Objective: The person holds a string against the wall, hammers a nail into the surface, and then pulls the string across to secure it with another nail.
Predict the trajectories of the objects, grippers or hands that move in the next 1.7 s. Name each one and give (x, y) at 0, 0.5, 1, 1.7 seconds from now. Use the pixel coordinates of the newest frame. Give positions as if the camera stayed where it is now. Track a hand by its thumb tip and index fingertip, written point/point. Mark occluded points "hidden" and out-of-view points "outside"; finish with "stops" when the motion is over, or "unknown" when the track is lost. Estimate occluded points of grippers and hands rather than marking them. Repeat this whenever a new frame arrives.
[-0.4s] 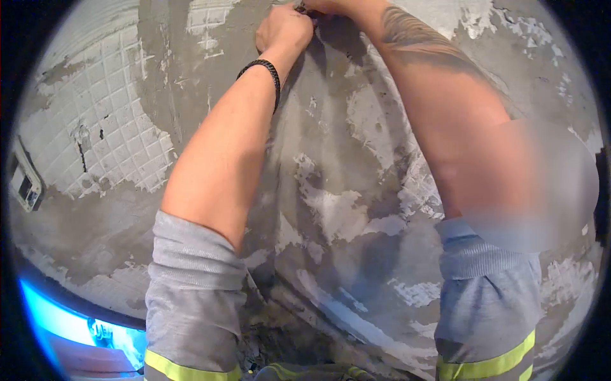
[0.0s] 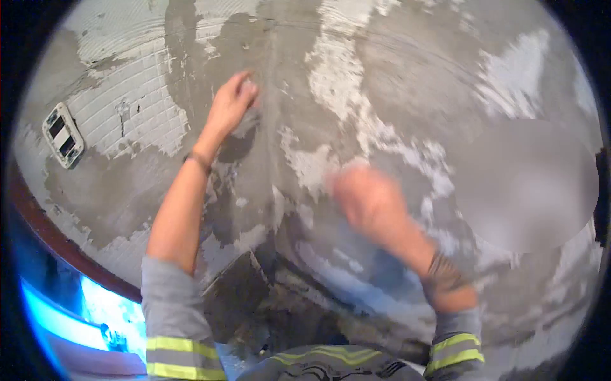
thin string: (330, 171) outside outside hidden
left hand: (254, 85)/(251, 71) (292, 234)/(327, 197) (503, 343)/(534, 330) (564, 264)/(578, 253)
right hand: (341, 192)/(338, 181) outside outside unknown

